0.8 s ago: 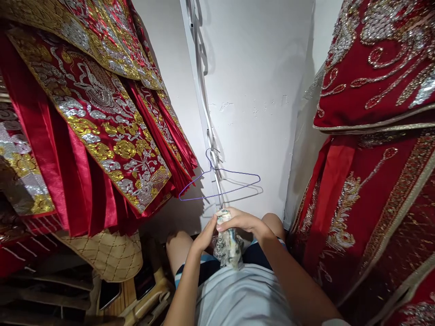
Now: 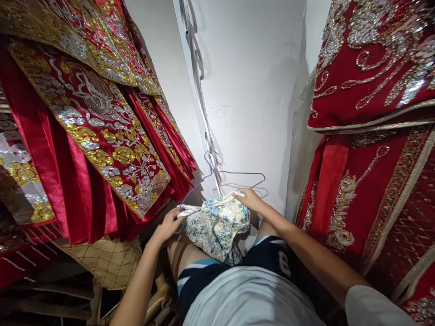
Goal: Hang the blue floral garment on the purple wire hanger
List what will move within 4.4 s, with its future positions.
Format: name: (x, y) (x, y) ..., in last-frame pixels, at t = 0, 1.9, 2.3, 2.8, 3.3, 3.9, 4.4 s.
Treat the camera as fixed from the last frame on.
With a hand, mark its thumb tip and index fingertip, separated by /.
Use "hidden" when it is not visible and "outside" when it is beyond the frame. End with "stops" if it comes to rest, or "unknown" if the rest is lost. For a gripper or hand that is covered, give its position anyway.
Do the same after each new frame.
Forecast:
blue floral garment: (217, 228) (229, 217) (210, 255) (195, 264) (219, 203) (213, 211) (215, 213)
purple wire hanger: (219, 184) (215, 176) (180, 207) (191, 229) (222, 173) (216, 180) (213, 182)
left hand: (186, 215)/(187, 217) (190, 188)/(191, 192) (184, 194)/(188, 192) (221, 193)/(219, 197) (189, 214)/(197, 208) (222, 224)/(211, 215) (227, 236)/(219, 225)

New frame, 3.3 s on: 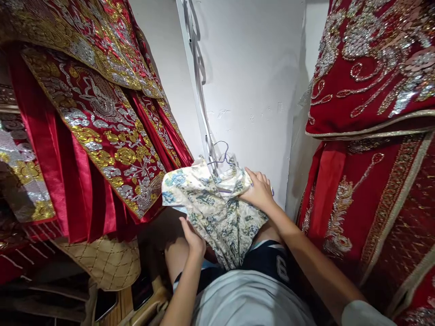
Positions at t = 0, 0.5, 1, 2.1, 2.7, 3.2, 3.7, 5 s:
blue floral garment: (217, 206) (212, 214) (214, 216) (216, 215) (214, 218) (219, 219) (219, 216) (237, 236)
purple wire hanger: (221, 177) (215, 183) stops
left hand: (188, 216)/(196, 211) (220, 227)/(210, 218) (225, 240)/(218, 228) (221, 245)/(220, 237) (225, 242)/(227, 246) (213, 187)/(217, 189) unknown
right hand: (238, 194)/(245, 169) (238, 203)/(235, 177) (222, 232)/(227, 236) unknown

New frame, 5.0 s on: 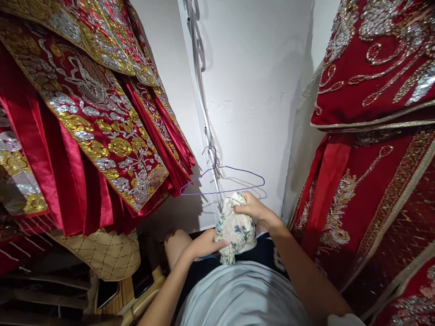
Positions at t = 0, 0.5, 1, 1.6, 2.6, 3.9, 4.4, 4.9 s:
blue floral garment: (235, 229) (215, 227) (218, 225) (221, 225) (227, 213) hidden hidden (206, 219)
purple wire hanger: (220, 179) (220, 179) (220, 179) (229, 177) (214, 176) hidden hidden (211, 177)
left hand: (227, 239)/(225, 241) (185, 224)/(183, 227) (191, 212)/(183, 217) (196, 189)/(199, 183) (190, 187)/(187, 185) unknown
right hand: (234, 211)/(234, 206) (233, 196)/(238, 200) (240, 194)/(246, 200) (238, 198)/(236, 199) (266, 181)/(254, 188) (295, 269)/(237, 262) (260, 238)/(231, 242) (221, 230)/(226, 242)

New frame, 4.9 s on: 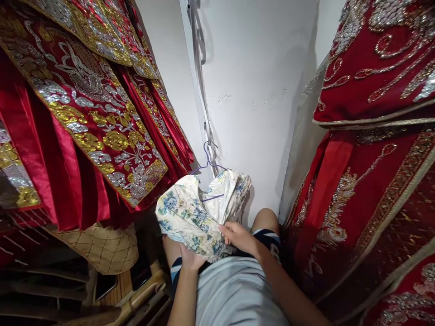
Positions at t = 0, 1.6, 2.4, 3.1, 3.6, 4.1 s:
blue floral garment: (204, 215) (211, 210) (217, 216) (228, 232) (219, 242) (216, 234)
left hand: (195, 230)/(207, 222) (204, 206)/(202, 198) (185, 213)/(183, 213) (224, 215)/(222, 200) (211, 236)/(201, 249) unknown
right hand: (219, 226)/(224, 238) (216, 188)/(215, 196) (213, 218)/(215, 226) (223, 204)/(214, 201) (233, 222)/(213, 214) (231, 218)/(230, 214)

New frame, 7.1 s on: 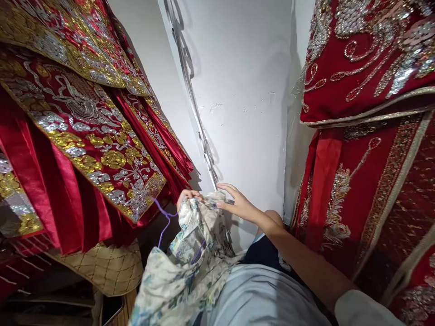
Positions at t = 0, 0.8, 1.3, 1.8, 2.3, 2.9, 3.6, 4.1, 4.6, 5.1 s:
blue floral garment: (190, 263) (217, 216) (217, 219) (216, 219) (212, 220) (212, 219) (214, 214) (212, 215) (215, 217) (233, 207)
purple wire hanger: (170, 222) (206, 180) (209, 183) stops
left hand: (189, 196)/(189, 201) (209, 226)/(201, 218) (223, 233)/(214, 225) (225, 235)/(218, 227) (229, 236)/(223, 231) (200, 240)/(186, 241) (224, 228)/(225, 228) (223, 233)/(225, 235) (196, 182)/(199, 184) (215, 207)/(214, 213)

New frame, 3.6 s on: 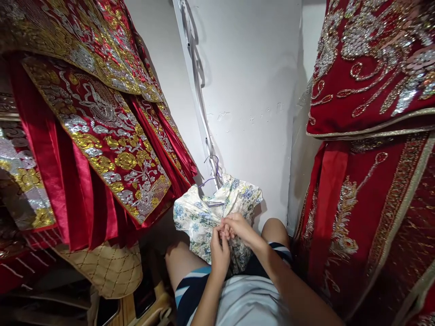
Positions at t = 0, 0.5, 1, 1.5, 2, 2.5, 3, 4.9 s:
blue floral garment: (217, 217) (215, 218) (219, 221) (237, 212) (238, 234) (234, 248) (222, 230) (228, 222)
left hand: (226, 232)/(227, 232) (225, 237)/(227, 240) (202, 184)/(205, 186) (218, 211)/(217, 217) (233, 203)/(237, 209) (221, 223)/(227, 228) (193, 230)/(186, 235) (189, 198)/(189, 203)
right hand: (221, 217)/(221, 226) (221, 187)/(221, 194) (217, 196)/(217, 205) (247, 202)/(244, 207) (238, 205)/(235, 213) (229, 232)/(225, 224) (239, 197)/(234, 194) unknown

